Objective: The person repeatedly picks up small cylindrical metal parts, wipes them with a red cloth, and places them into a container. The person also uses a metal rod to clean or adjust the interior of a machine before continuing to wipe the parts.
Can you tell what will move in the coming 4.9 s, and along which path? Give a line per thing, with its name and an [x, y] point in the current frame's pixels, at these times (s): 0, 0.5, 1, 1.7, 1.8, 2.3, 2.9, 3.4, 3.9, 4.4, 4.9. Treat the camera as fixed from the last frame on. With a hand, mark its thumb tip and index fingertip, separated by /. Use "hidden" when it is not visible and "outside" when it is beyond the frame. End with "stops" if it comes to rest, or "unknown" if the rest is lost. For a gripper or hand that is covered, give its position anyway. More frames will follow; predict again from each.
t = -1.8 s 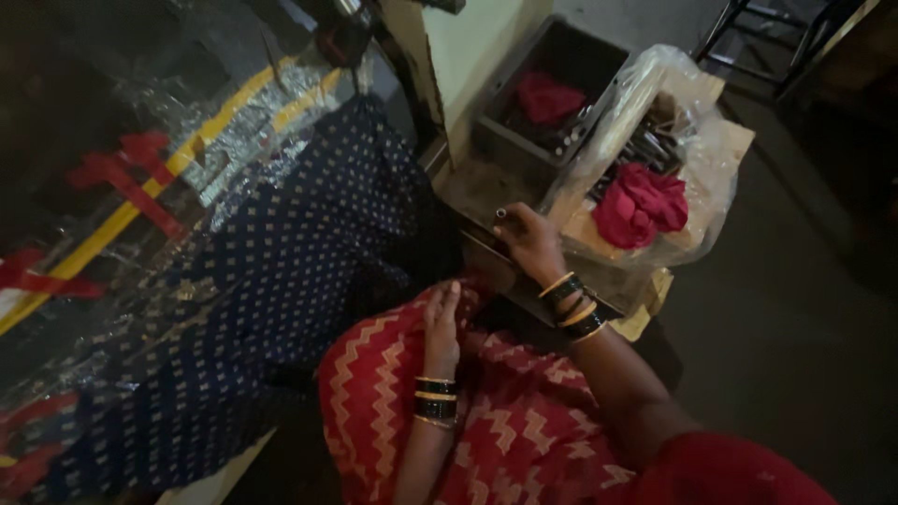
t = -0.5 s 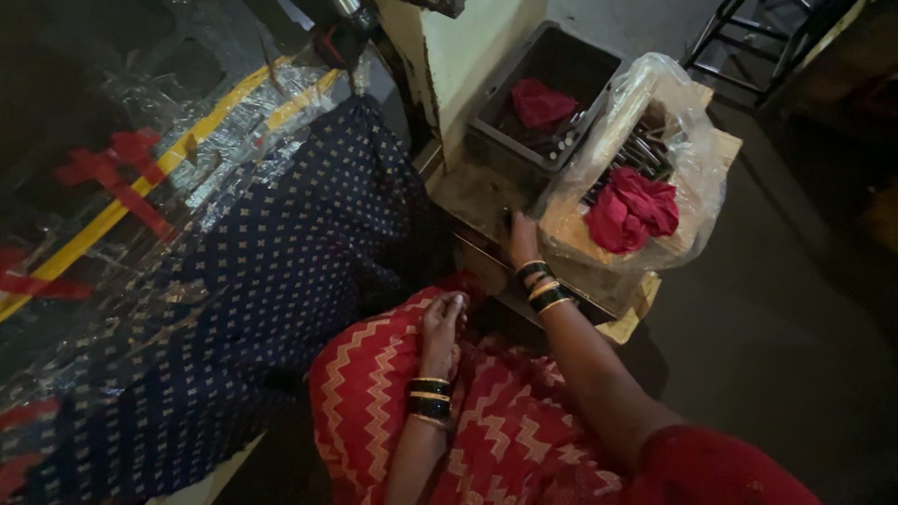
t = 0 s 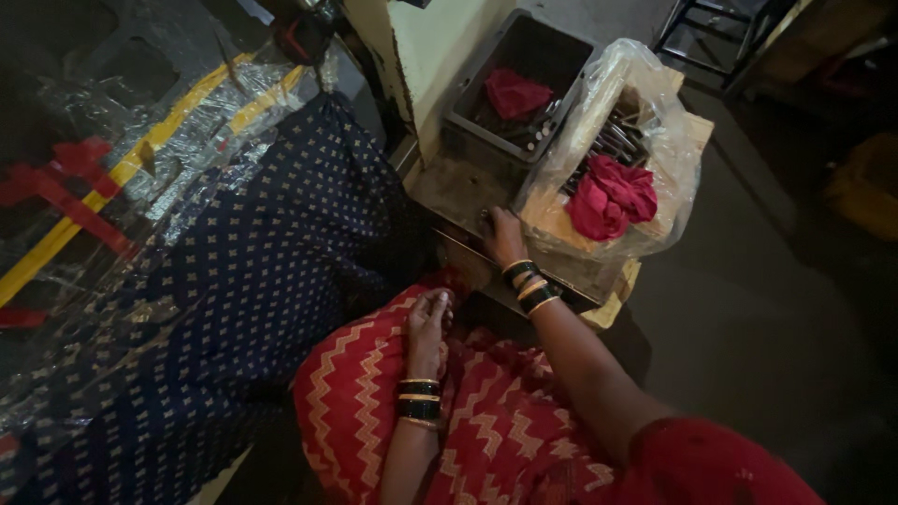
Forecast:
small hollow metal cylinder: [487, 219] [486, 223] [463, 234] [462, 278] [468, 286] [492, 335] [486, 346] [498, 343] [504, 294] [494, 268] [613, 176]
left hand: [443, 296]/[448, 293] [446, 298]/[450, 294] [445, 299]/[442, 275] [462, 312]/[465, 289] [462, 314]/[466, 292] [465, 320]/[473, 297] [470, 320]/[477, 299] [471, 322]/[479, 301] [473, 325]/[478, 302] [474, 327]/[480, 306] [482, 327]/[487, 307]
right hand: [480, 218]/[485, 206] [483, 225]/[485, 216] [453, 238]/[459, 222] [443, 281]/[463, 265] [445, 291]/[468, 273] [471, 319]/[491, 307] [477, 353]/[495, 321] [480, 351]/[493, 318] [518, 291]/[496, 280] [508, 260]/[495, 248] [601, 192]/[608, 179]

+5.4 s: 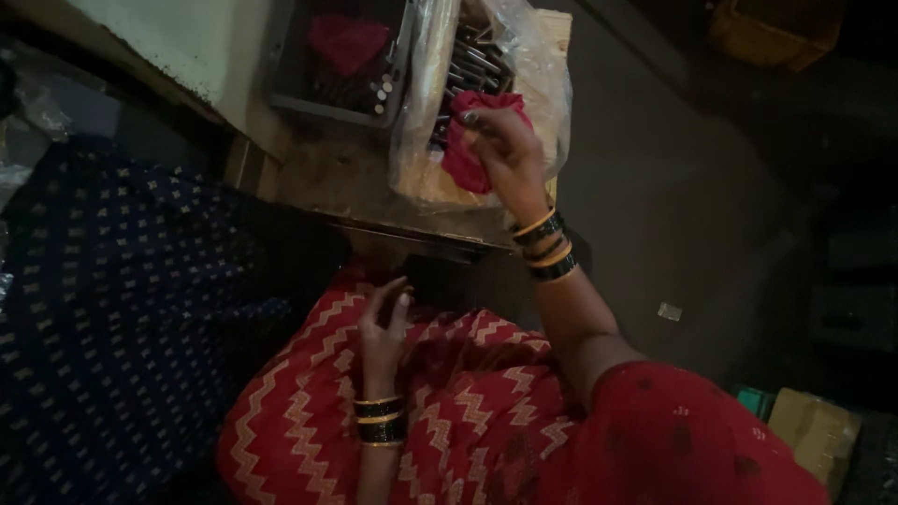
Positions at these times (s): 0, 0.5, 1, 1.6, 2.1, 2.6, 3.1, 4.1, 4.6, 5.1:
small hollow metal cylinder: [473, 121] [377, 261] [359, 294] [354, 302] [358, 316] [364, 318] [361, 295] [351, 321] [348, 324] [347, 333]
left hand: [403, 293]/[403, 276] [385, 266]/[362, 245] [366, 300]/[349, 299] [364, 307]/[342, 309] [362, 330]/[342, 322] [370, 336]/[353, 332] [336, 334]/[327, 338] [358, 330]/[334, 321] [358, 335]/[336, 336] [363, 342]/[338, 343]
right hand: [467, 139]/[470, 117] [394, 269]/[379, 244] [372, 284]/[355, 273] [369, 293]/[353, 282] [378, 311]/[357, 297] [389, 314]/[366, 303] [376, 304]/[355, 290] [365, 321]/[357, 302] [373, 310]/[351, 304] [372, 336]/[353, 320]

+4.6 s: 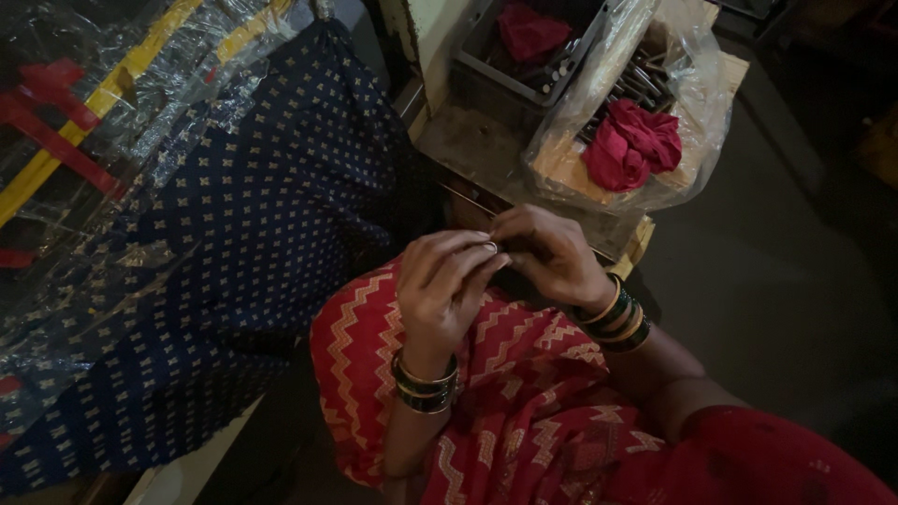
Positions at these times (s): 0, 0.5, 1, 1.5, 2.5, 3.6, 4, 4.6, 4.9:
left hand: [504, 258]/[490, 248] [503, 267]/[482, 259] [510, 268]/[482, 261] [502, 273]/[489, 260] [503, 271]/[482, 263] [478, 254]/[468, 249] [496, 256]/[485, 239] stops
right hand: [509, 251]/[498, 234] [502, 272]/[495, 249] [502, 265]/[500, 247] [508, 270]/[498, 250] [511, 269]/[496, 250] [502, 255]/[494, 236] [512, 253]/[497, 232] [504, 257]/[491, 235] [509, 251]/[496, 230]

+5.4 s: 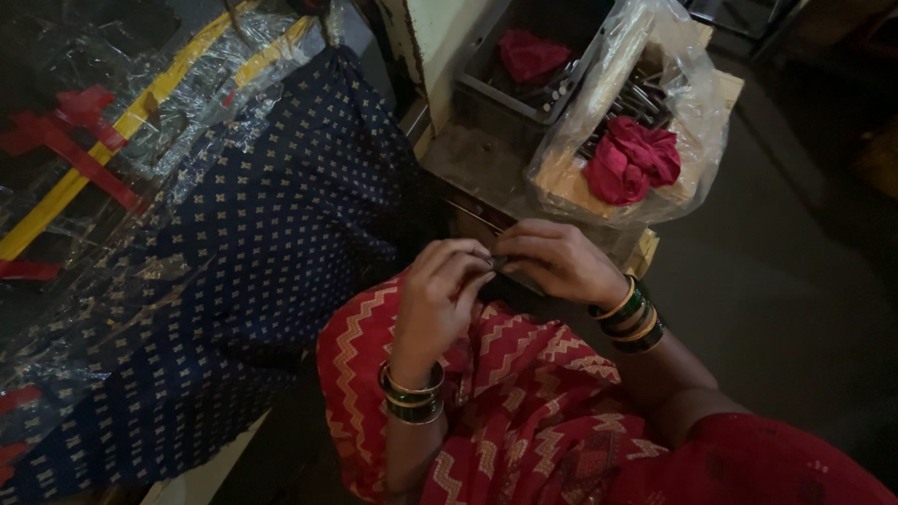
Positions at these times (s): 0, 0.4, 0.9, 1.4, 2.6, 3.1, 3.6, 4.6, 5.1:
small hollow metal cylinder: [497, 264] [494, 251] [521, 164] [498, 134] [559, 84] [605, 19] [588, 8] outside outside
sliding machine door with tape and blue fabric: [142, 208] [142, 208] [142, 208] [136, 216] [71, 268] [123, 271] [93, 303] outside outside
left hand: [492, 276]/[482, 268] [486, 266]/[480, 260] [391, 58]/[341, 22] outside outside [150, 35]/[156, 50] [124, 25]/[119, 33] outside outside
right hand: [509, 270]/[497, 249] [507, 263]/[501, 242] [509, 189]/[511, 163] [492, 153]/[491, 134] [564, 90]/[556, 67] [601, 29]/[599, 6] [584, 25]/outside outside outside

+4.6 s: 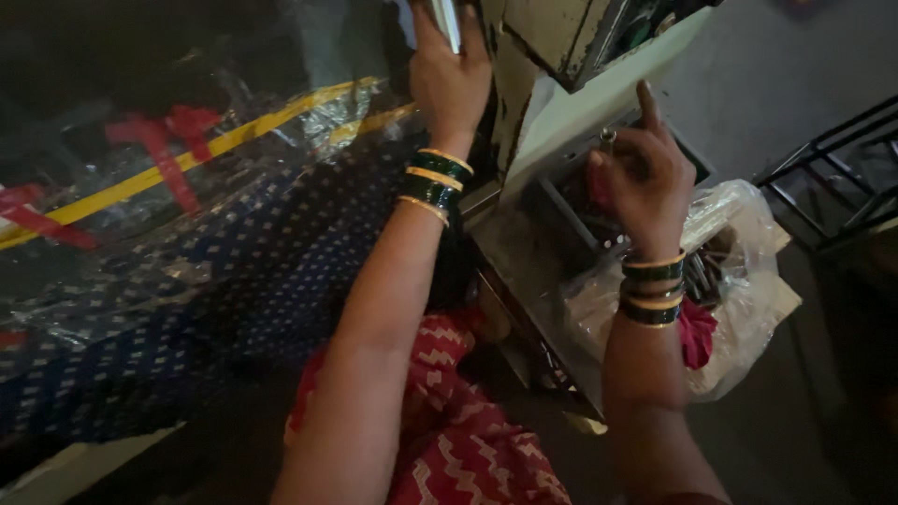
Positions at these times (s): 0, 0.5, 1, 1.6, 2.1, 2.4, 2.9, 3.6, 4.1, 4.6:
small hollow metal cylinder: [608, 139] [602, 105] [610, 76] [535, 267] [544, 282] [542, 281] [608, 235] [559, 260] [510, 281] [512, 286]
sliding machine door with tape and blue fabric: [191, 210] [233, 192] [245, 178] stops
left hand: [469, 15]/outside [513, 14]/outside [500, 116]/[468, 76] [511, 281]/[511, 256] [507, 269]/[507, 247] [494, 265]/[501, 257] [499, 273]/[508, 268] [513, 288]/[517, 272] [507, 292]/[511, 274] [509, 297]/[511, 281]
right hand: [598, 157]/[619, 142] [596, 120]/[612, 102] [605, 100]/[615, 79] [530, 277]/[534, 258] [532, 296]/[535, 285] [536, 297]/[543, 280] [602, 237]/[620, 236] [547, 274]/[561, 259] [510, 299]/[516, 281] [508, 304]/[511, 282]

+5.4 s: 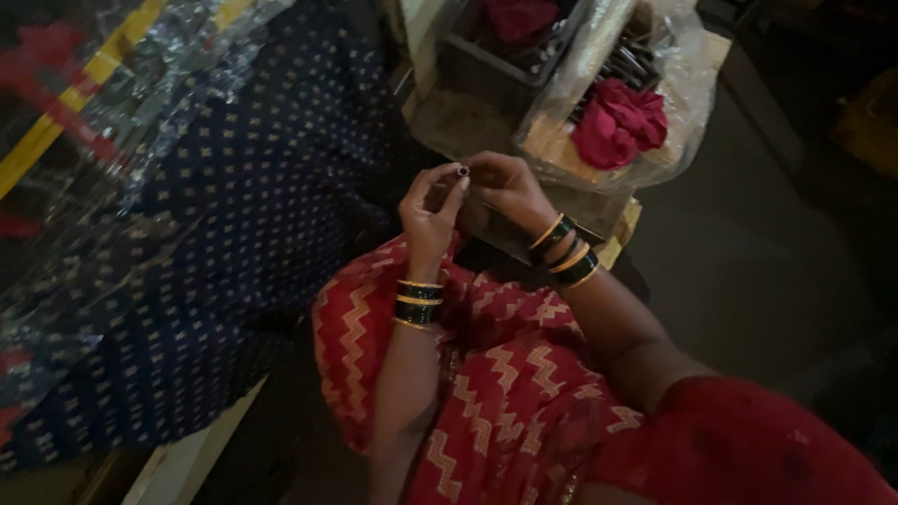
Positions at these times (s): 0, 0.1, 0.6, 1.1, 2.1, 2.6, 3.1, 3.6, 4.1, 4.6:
small hollow metal cylinder: [463, 173] [464, 171] [577, 116] [636, 91] hidden hidden hidden hidden hidden hidden
crumpled red cloth: [619, 123] [619, 123] [619, 123] [619, 123] [576, 126] [435, 183] [423, 191] [420, 190] [462, 181] [537, 144]
left hand: [464, 182]/[458, 163] [465, 185]/[454, 160] [470, 198]/[464, 178] [474, 206]/[474, 193] [453, 188]/[454, 164] [413, 196]/[446, 174] [408, 198]/[420, 180] [388, 192]/[426, 182] [434, 194]/[471, 177] [459, 194]/[517, 181]
right hand: [470, 192]/[460, 169] [471, 191]/[464, 169] [586, 118]/[592, 99] [625, 87]/[641, 64] [587, 119]/[572, 117] [428, 225]/[422, 185] [426, 240]/[417, 193] [438, 242]/[429, 209] [444, 222]/[439, 177] [519, 156]/[527, 131]

